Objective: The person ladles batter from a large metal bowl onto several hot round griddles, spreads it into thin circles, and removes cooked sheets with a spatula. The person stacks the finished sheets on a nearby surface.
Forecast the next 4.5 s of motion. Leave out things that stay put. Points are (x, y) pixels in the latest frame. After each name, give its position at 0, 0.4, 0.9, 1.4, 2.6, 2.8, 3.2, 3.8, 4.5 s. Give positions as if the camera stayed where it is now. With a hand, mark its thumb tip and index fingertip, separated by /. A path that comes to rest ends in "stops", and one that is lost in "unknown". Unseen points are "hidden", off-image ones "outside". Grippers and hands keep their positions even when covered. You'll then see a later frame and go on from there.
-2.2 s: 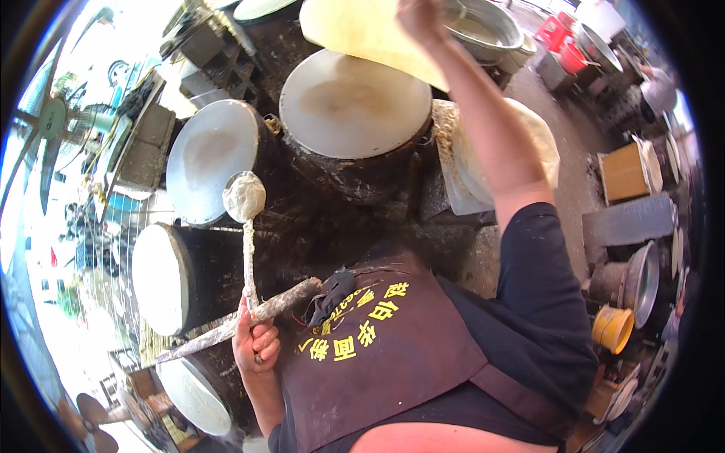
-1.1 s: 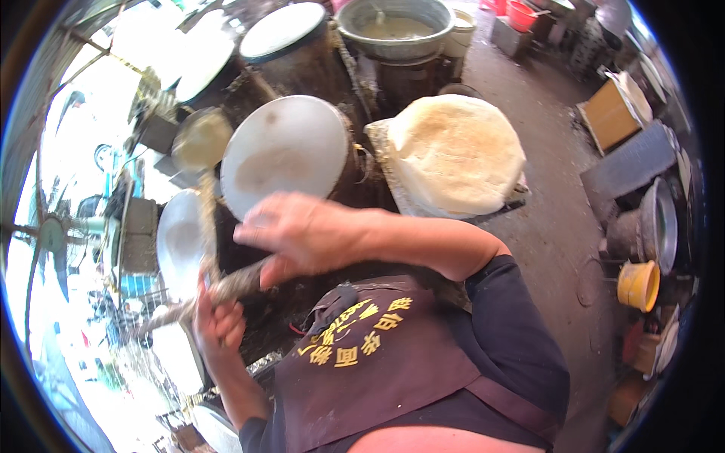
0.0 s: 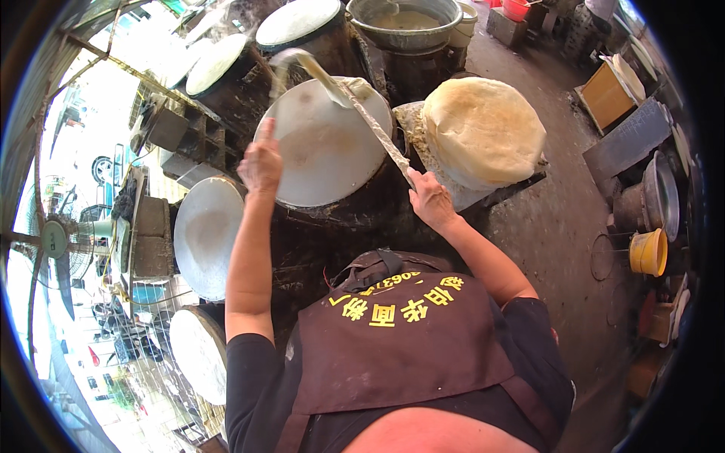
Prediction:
long-handled metal ladle: (273, 108) (243, 128) (174, 228) (159, 261) (168, 276) (172, 269) (176, 266) (181, 271) (187, 278)
batter-coated spreading stick: (379, 134) (355, 130) (352, 128) (379, 107) (325, 113) (331, 99) (323, 101) (308, 139) (304, 142)
left hand: (274, 143)/(266, 121) (237, 195)/(239, 175) (201, 309)/(208, 279) (200, 339)/(203, 309) (226, 357)/(224, 324) (228, 354)/(228, 323) (232, 354)/(232, 324) unknown
right hand: (412, 193)/(412, 170) (386, 175)/(381, 154) (385, 178)/(384, 155) (389, 154)/(388, 134) (363, 132)/(352, 120) (363, 127)/(353, 117) (358, 126)/(346, 116) (361, 132)/(344, 128) (360, 123)/(347, 121)

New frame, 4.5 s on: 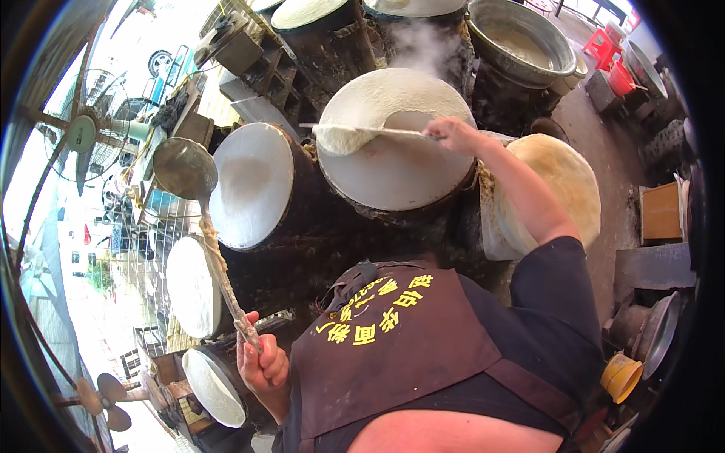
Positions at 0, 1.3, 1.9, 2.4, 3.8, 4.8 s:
long-handled metal ladle: (212, 241) (224, 224) (225, 232) (250, 232) (305, 198) (310, 219)
batter-coated spreading stick: (379, 130) (364, 164) (402, 215) (411, 206) (477, 153) (417, 146)
left hand: (240, 346)/(250, 315) (230, 326)/(244, 288) (218, 317)/(234, 286) (236, 320)/(254, 288) (278, 302)/(302, 270) (275, 317)/(301, 287)
right hand: (443, 138)/(431, 129) (396, 231)/(393, 209) (412, 264)/(413, 245) (425, 261)/(429, 244) (470, 206)/(481, 181) (441, 191)/(437, 165)

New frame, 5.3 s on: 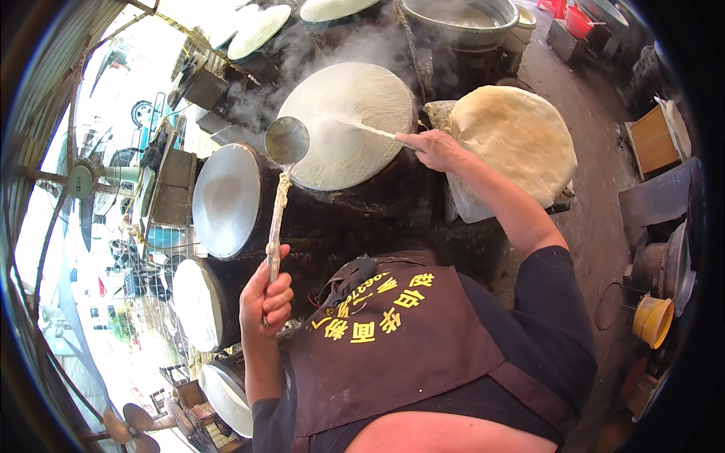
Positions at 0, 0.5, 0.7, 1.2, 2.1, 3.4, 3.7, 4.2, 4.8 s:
long-handled metal ladle: (279, 204) (325, 172) (311, 178) (251, 224) (182, 188) (152, 295) (151, 304) (152, 294) (156, 306)
batter-coated spreading stick: (383, 134) (367, 182) (374, 185) (363, 157) (259, 178) (226, 182) (232, 166) (219, 184) (224, 197)
left hand: (262, 262)/(284, 246) (343, 191)/(343, 196) (301, 209)/(322, 200) (249, 270)/(260, 251) (196, 224)/(184, 207) (175, 351)/(180, 333) (177, 358)/(179, 339) (177, 351)/(182, 332) (182, 359)/(186, 340)
right hand: (421, 152)/(401, 136) (392, 224)/(386, 197) (405, 214)/(396, 185) (395, 206)/(383, 179) (299, 214)/(286, 196) (251, 201)/(241, 189) (255, 187)/(246, 175) (248, 192)/(237, 185) (246, 194)/(233, 189)

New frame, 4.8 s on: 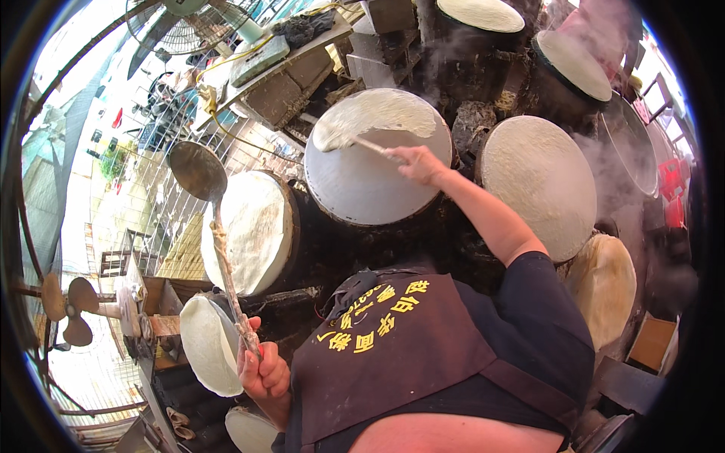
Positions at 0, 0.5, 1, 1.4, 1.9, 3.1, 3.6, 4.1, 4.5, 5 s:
long-handled metal ladle: (221, 246) (218, 249) (220, 252) (222, 250) (233, 245) (245, 258) (275, 251) (289, 240) (302, 219) (312, 208)
batter-coated spreading stick: (372, 146) (373, 122) (361, 137) (366, 157) (382, 177) (411, 217) (410, 212) (406, 213) (419, 196) (437, 172)
left hand: (243, 351)/(251, 318) (244, 356)/(253, 324) (243, 361)/(258, 330) (245, 361)/(260, 329) (257, 355)/(270, 318) (228, 332)/(249, 303) (251, 331)/(274, 303) (264, 325)/(286, 296) (270, 308)/(293, 280) (273, 290)/(300, 268)
right hand: (401, 165)/(388, 147) (409, 157)/(394, 138) (418, 155)/(398, 145) (430, 150)/(410, 150) (461, 158)/(441, 158) (419, 260)/(420, 237) (437, 266)/(435, 243) (441, 261)/(440, 240) (452, 245)/(453, 224) (448, 207)/(449, 188)

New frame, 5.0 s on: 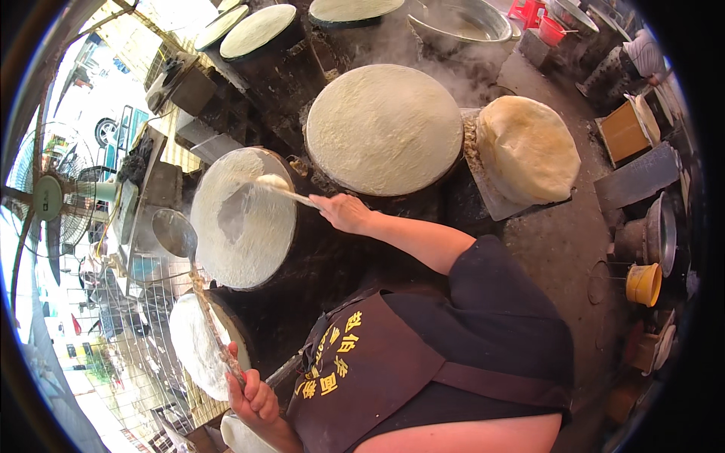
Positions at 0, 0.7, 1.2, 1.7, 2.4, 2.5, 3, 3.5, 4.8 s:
long-handled metal ladle: (204, 300) (210, 282) (198, 309) (197, 319) (198, 333) (201, 337) (218, 332) (230, 305) (276, 397)
batter-coated spreading stick: (289, 194) (259, 161) (271, 181) (276, 192) (255, 185) (254, 207) (249, 224) (296, 239) (258, 307)
left hand: (223, 375)/(232, 347) (228, 369)/(239, 342) (229, 394)/(238, 365) (234, 405)/(241, 374) (241, 417)/(247, 386) (244, 416)/(248, 386) (258, 405)/(261, 375) (248, 327)/(248, 317) (306, 427)/(292, 410)
right hand: (320, 212)/(309, 197) (293, 191)/(280, 174) (302, 200)/(286, 183) (311, 214)/(293, 199) (294, 207)/(274, 196) (287, 215)/(266, 207) (289, 212)/(268, 214) (345, 246)/(321, 233) (333, 311)/(305, 304)

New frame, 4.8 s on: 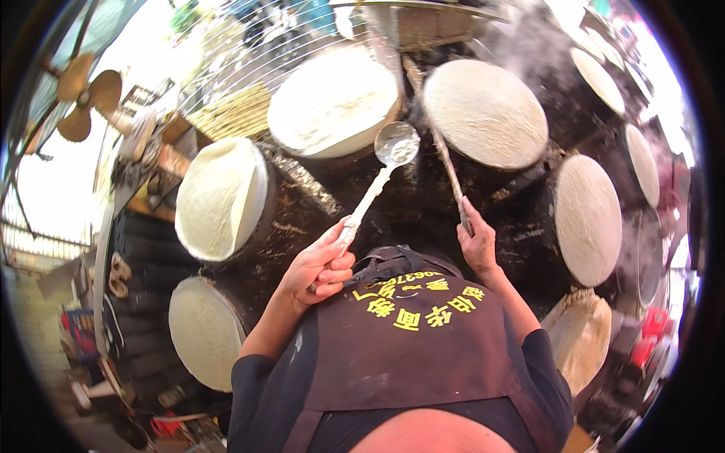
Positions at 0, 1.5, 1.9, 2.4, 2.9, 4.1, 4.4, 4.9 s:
long-handled metal ladle: (372, 195) (254, 219) (262, 258) (341, 271) (428, 278) (277, 325) (231, 365) (218, 390)
batter-coated spreading stick: (442, 151) (264, 304) (260, 333) (305, 349) (346, 373) (269, 398) (250, 420) (272, 441)
thin round cooked sheet: (333, 101) (342, 103) (397, 191) (503, 303) (606, 360) (582, 369) (582, 369) hidden
left hand: (342, 243)/(352, 218) (256, 295)/(259, 269) (255, 327)/(257, 300) (304, 342)/(310, 310) (356, 370)/(367, 334) (263, 386)/(278, 397) (248, 411)/(243, 391) (263, 438)/(252, 422)
right hand: (462, 226)/(466, 198) (370, 127)/(373, 130) (453, 219)/(461, 216) (534, 300)/(540, 300) (590, 401)/(591, 395) (482, 281)/(488, 281) (368, 275)/(358, 269) (245, 211)/(225, 215)

